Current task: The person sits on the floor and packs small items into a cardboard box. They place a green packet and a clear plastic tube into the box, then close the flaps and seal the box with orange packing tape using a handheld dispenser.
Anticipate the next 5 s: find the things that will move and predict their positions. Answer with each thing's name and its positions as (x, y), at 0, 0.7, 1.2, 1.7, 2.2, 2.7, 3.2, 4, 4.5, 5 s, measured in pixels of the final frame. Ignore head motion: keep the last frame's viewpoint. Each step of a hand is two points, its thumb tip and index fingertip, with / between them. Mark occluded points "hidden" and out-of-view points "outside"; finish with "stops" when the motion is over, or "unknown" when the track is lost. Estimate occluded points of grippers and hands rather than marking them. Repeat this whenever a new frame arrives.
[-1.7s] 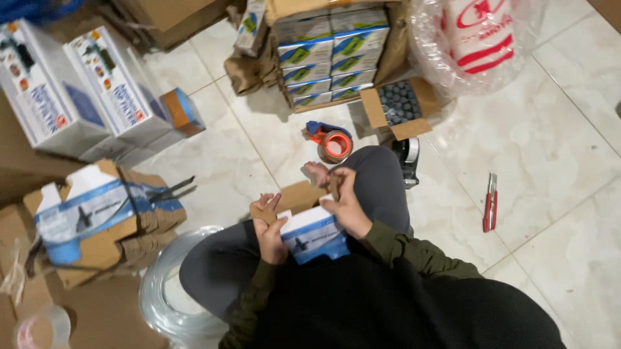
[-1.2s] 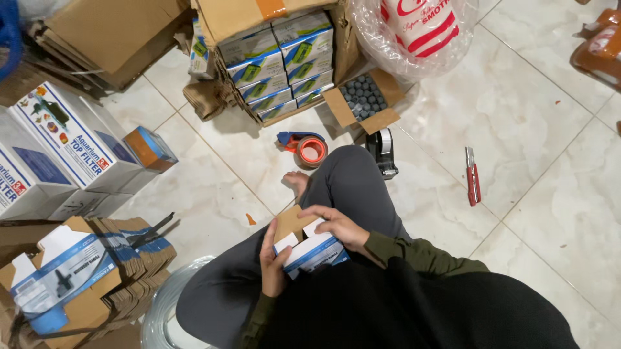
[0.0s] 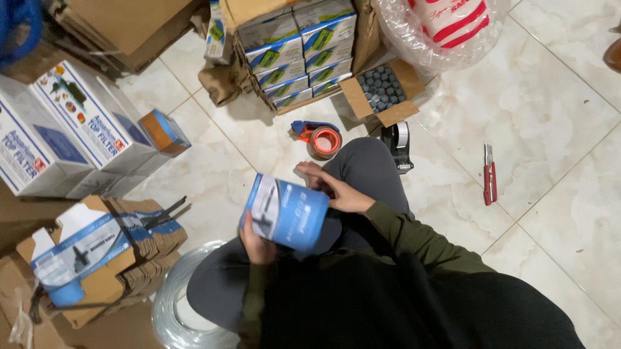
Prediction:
small blue cardboard box: (286, 213) (267, 174) (255, 186) stops
short clear plastic tube: hidden hidden hidden hidden hidden (218, 271) (228, 270) (286, 192) (289, 206) (388, 97)
left hand: (250, 213)/(257, 211) (261, 190)/(230, 189) (224, 206)/(212, 204) (181, 270)/(173, 263) (176, 290)/(177, 288) (211, 280)/(201, 307) (184, 315)/(186, 331) (271, 224)/(292, 223) (285, 210)/(288, 203) (254, 206)/(235, 198)
right hand: (315, 206)/(304, 176) (275, 164)/(282, 160) (265, 179)/(274, 166) (269, 176)/(268, 159) (278, 175)/(275, 160) (235, 258)/(216, 234) (263, 269)/(262, 277) (316, 177)/(298, 194) (282, 223)/(285, 199) (372, 101)/(373, 94)

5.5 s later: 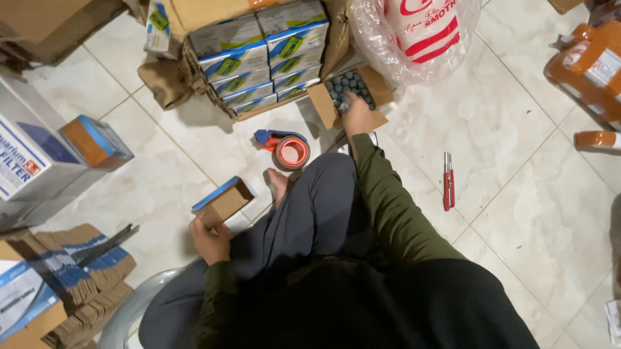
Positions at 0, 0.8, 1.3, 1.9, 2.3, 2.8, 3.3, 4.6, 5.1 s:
small blue cardboard box: (223, 204) (240, 205) (241, 205) (229, 199) (224, 207) (224, 212) (219, 212) stops
short clear plastic tube: (344, 105) (337, 100) (332, 97) (226, 222) (231, 218) (238, 214) (222, 231) (236, 214) (230, 216)
left hand: (215, 227)/(203, 213) (227, 230)/(219, 214) (227, 232)/(219, 214) (229, 232)/(217, 208) (228, 232)/(215, 207) (229, 233)/(216, 208) (230, 234)/(217, 210) (233, 229)/(218, 207) (235, 228)/(216, 209)
right hand: (347, 110)/(344, 95) (345, 110)/(343, 94) (327, 108)/(331, 94) (229, 227)/(222, 218) (234, 228)/(233, 210) (247, 218)/(240, 214) (238, 227)/(241, 233) (250, 217)/(244, 206) (237, 220)/(243, 216)

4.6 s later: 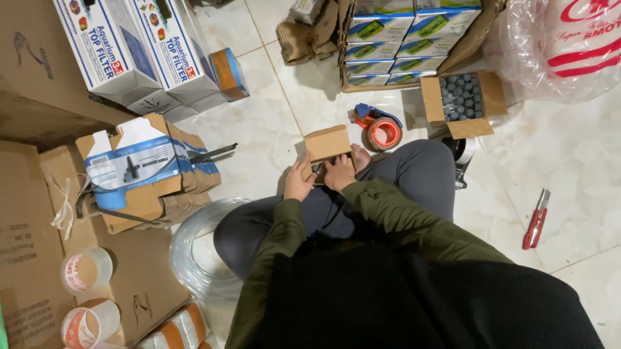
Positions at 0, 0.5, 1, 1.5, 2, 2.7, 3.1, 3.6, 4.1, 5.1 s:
small blue cardboard box: (328, 149) (328, 147) (328, 148) (318, 151) (313, 151) (310, 157) stops
short clear plastic tube: (319, 169) (317, 166) (317, 164) (314, 160) (310, 160) (310, 160) hidden hidden hidden hidden
white, blue and green product box: (381, 21) (381, 21) (381, 21) (381, 21) (378, 14) (364, 79) (356, 187) (348, 201) (345, 200) (306, 186)
left hand: (317, 178)/(310, 154) (318, 178)/(307, 157) (316, 178)/(307, 155) (304, 171)/(293, 157) (296, 166)/(277, 152) (319, 173)/(293, 154) (356, 220)/(330, 161) (351, 224)/(338, 178) (326, 218)/(351, 183) (316, 199)/(288, 169)
right hand: (330, 176)/(326, 167) (321, 172)/(325, 172) (324, 174)/(331, 178) (319, 165)/(322, 163) (366, 39)/(366, 16) (364, 106)/(383, 62) (364, 210)/(356, 159) (383, 234)/(354, 191) (346, 219)/(374, 210) (336, 210)/(327, 196)

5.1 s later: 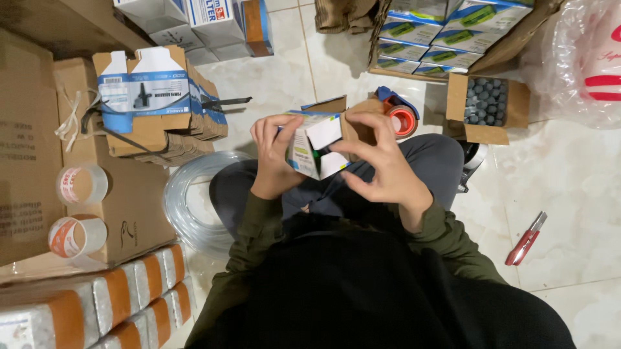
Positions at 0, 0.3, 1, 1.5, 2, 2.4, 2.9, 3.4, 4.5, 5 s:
white, blue and green product box: (316, 145) (315, 140) (316, 141) (315, 135) (330, 126) (321, 123) (270, 119) (279, 136) (299, 139) (287, 131)
green packet: (319, 154) (323, 146) hidden hidden hidden hidden (339, 111) (328, 123) (325, 119) (326, 133)
left hand: (323, 161)/(303, 122) (314, 156)/(299, 115) (308, 167)/(308, 118) (319, 177)/(321, 110) (334, 129)/(320, 96) (314, 126)/(287, 94) (240, 131)/(251, 121) (244, 137)/(250, 129) (270, 133)/(288, 132) (257, 136)/(280, 132)
right hand: (342, 173)/(336, 157) (335, 186)/(346, 187) (338, 167)/(318, 152) (335, 152)/(331, 124) (358, 123)/(331, 122) (340, 118)/(341, 116) (362, 103)/(351, 107) (324, 122)/(344, 115) (327, 127)/(330, 118) (329, 129)/(326, 122)

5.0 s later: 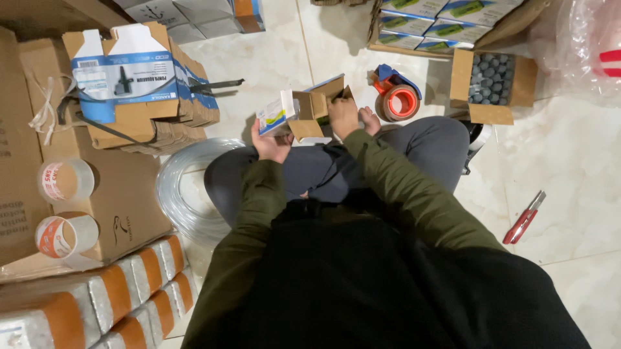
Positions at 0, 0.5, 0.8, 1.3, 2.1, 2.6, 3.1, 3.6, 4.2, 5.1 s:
small blue cardboard box: (330, 99) (330, 99) (330, 99) (330, 99) (330, 99) (324, 106) (313, 112) stops
white, blue and green product box: (286, 115) (296, 128) (297, 130) (285, 112) outside hidden hidden hidden hidden hidden
left hand: (255, 122)/(278, 117) (265, 121)/(285, 117) (268, 123)/(283, 114) (255, 125)/(275, 116) (276, 114)/(285, 108) (310, 117)/(302, 115) (303, 117)/(297, 107) (301, 124)/(296, 105) (298, 128)/(298, 122) (301, 120)/(296, 111)
right hand: (330, 112)/(327, 105) (315, 108)/(321, 121) (320, 119)/(330, 124) (326, 115)/(327, 113) outside (337, 118)/(341, 99) (326, 133)/(309, 109) (317, 139)/(301, 123) stops

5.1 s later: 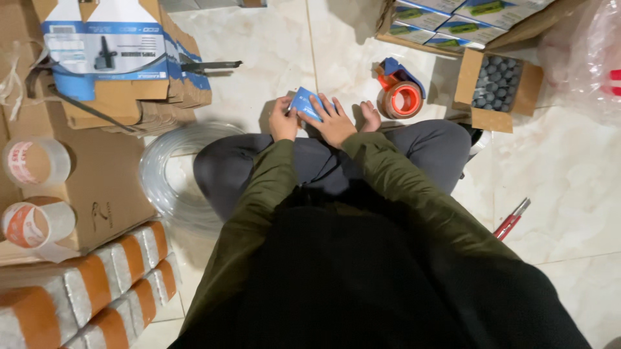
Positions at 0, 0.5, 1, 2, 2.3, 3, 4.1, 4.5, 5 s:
small blue cardboard box: (307, 106) (320, 114) (303, 101) (295, 100) (291, 99) (282, 96) (282, 96) (267, 94) (266, 91)
orange and blue tape dispenser: (400, 91) (396, 87) (300, 50) (290, 93) (289, 103) (283, 97) (264, 91) (283, 99) (299, 90)
left hand: (296, 112)/(292, 102) (311, 137)/(330, 99) (297, 118)/(305, 87) (301, 129)/(307, 85) (278, 110)/(294, 82) (271, 115)/(282, 82) (285, 126)/(291, 86) (264, 107)/(272, 82) (296, 118)/(300, 88)
right hand: (315, 138)/(298, 118) (397, 110)/(411, 82) (331, 108)/(323, 74) (327, 134)/(314, 103) (327, 138)/(311, 109) (322, 137)/(306, 110) (315, 134)/(300, 103) (322, 139)/(312, 118) (330, 126)/(325, 95)

